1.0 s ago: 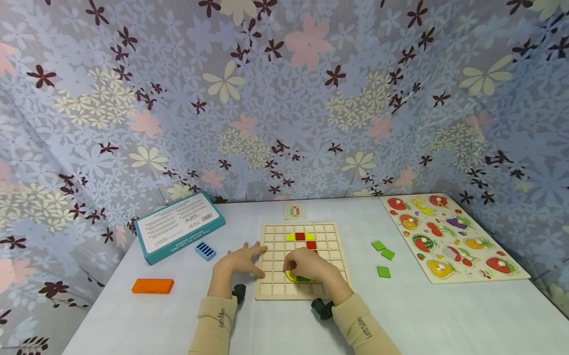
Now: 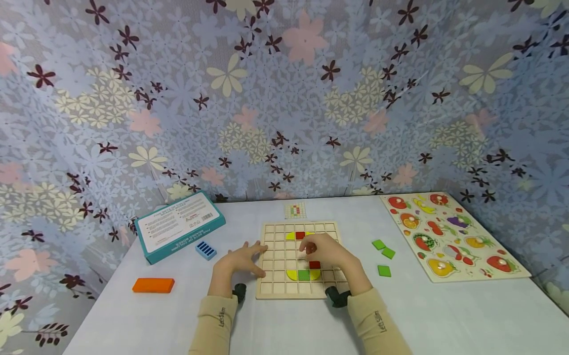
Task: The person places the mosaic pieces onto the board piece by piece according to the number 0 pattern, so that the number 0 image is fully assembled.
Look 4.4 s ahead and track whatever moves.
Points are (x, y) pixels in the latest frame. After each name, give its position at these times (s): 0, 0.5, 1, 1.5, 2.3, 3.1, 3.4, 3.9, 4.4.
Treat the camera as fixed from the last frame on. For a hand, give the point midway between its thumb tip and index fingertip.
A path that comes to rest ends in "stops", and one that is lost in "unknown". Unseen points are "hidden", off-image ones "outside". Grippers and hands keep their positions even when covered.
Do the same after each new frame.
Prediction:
green square mosaic tile: (379, 245) (379, 245) hidden hidden hidden hidden (363, 242) (344, 237) (321, 237)
right hand: (310, 254) (334, 243) (350, 237) (361, 237) (371, 242) (374, 241) (366, 238) (350, 234) (328, 233)

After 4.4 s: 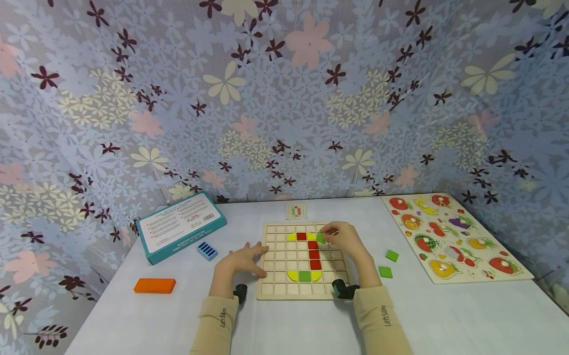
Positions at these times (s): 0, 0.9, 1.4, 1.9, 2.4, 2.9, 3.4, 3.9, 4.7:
green square mosaic tile: (321, 238) (292, 243) stops
right hand: (328, 233) (300, 238) (300, 240) (301, 244) (300, 248) (313, 242) (342, 237) (364, 238) (388, 250)

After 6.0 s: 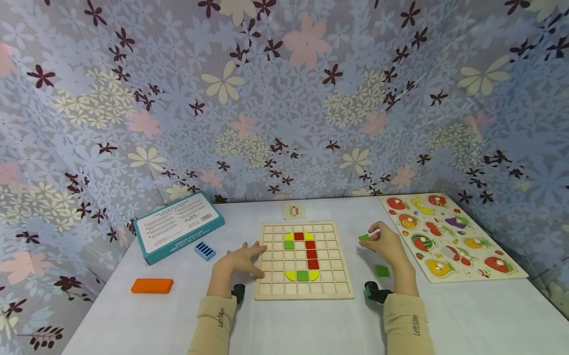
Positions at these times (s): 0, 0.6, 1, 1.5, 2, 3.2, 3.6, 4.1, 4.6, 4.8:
green square mosaic tile: (365, 238) (354, 239) (344, 239) (321, 238) (301, 242) (290, 254) stops
right hand: (370, 237) (360, 235) (350, 233) (326, 232) (308, 238) (299, 251) (299, 252) (308, 246) (335, 247) (343, 247)

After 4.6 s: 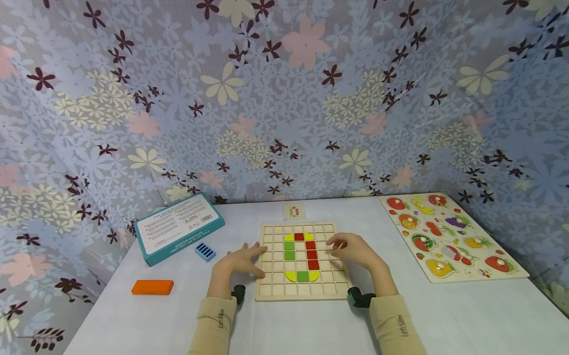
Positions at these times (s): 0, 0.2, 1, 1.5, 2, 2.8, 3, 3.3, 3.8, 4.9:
green square mosaic tile: (382, 271) (382, 271) (382, 271) (374, 263) (368, 257) (354, 248) (350, 244) (344, 246) (334, 247) hidden
right hand: (335, 247) (344, 247) (377, 263) (375, 261) (370, 255) (359, 244) (355, 243) (350, 242) (340, 243) unknown

